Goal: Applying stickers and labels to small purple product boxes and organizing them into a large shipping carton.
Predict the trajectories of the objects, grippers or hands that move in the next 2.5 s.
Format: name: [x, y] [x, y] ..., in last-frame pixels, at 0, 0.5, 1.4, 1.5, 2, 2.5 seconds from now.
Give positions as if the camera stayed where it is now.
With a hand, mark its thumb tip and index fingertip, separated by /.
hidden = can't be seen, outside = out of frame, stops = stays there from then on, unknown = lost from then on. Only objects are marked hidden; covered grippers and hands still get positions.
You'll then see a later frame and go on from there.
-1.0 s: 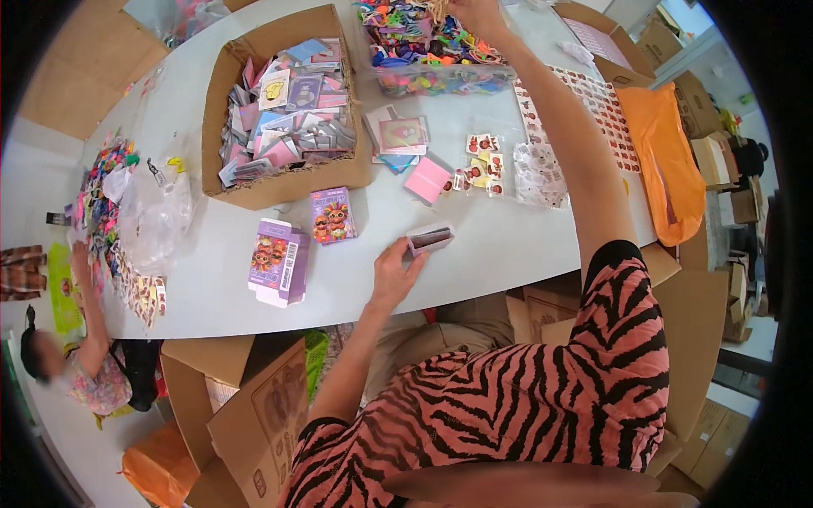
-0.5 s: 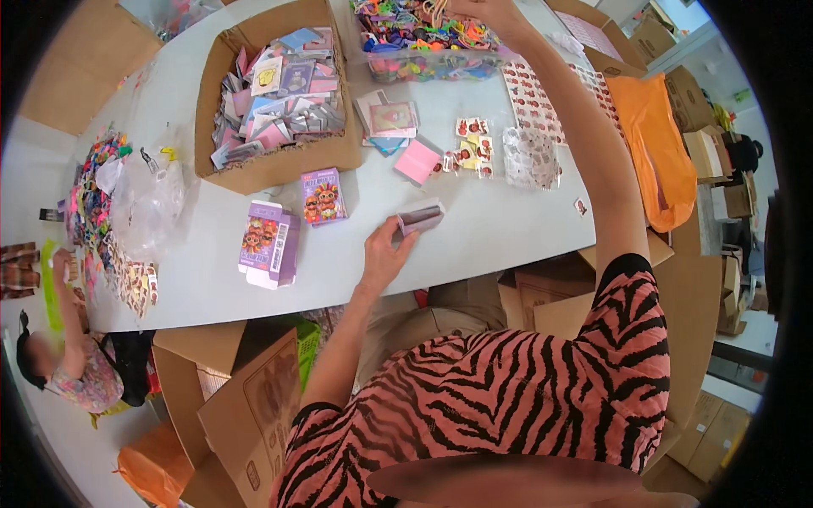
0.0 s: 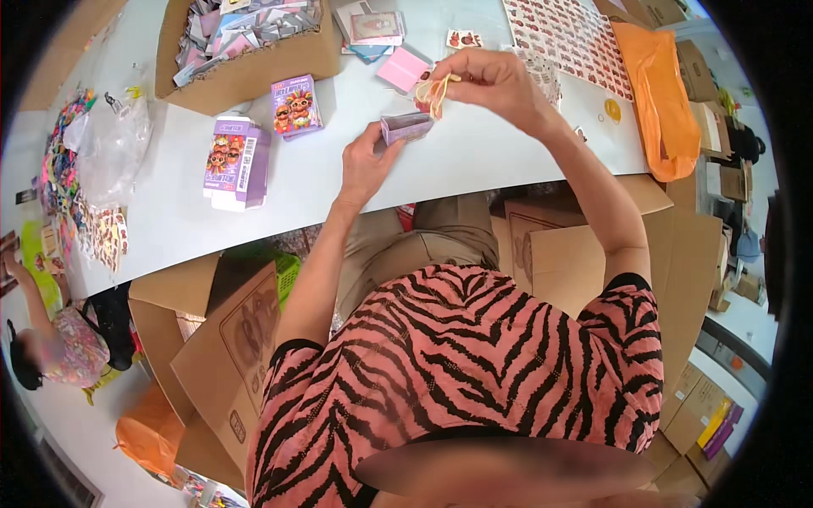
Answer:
orange trinket with pale yellow cord: [433, 91] [418, 115] [418, 136] [416, 133] [408, 129] [402, 122]
right hand: [446, 92]/[432, 81] [424, 111]/[421, 103] [429, 131]/[412, 125] [428, 130]/[408, 122] [432, 136]/[415, 119] [422, 127]/[414, 112]

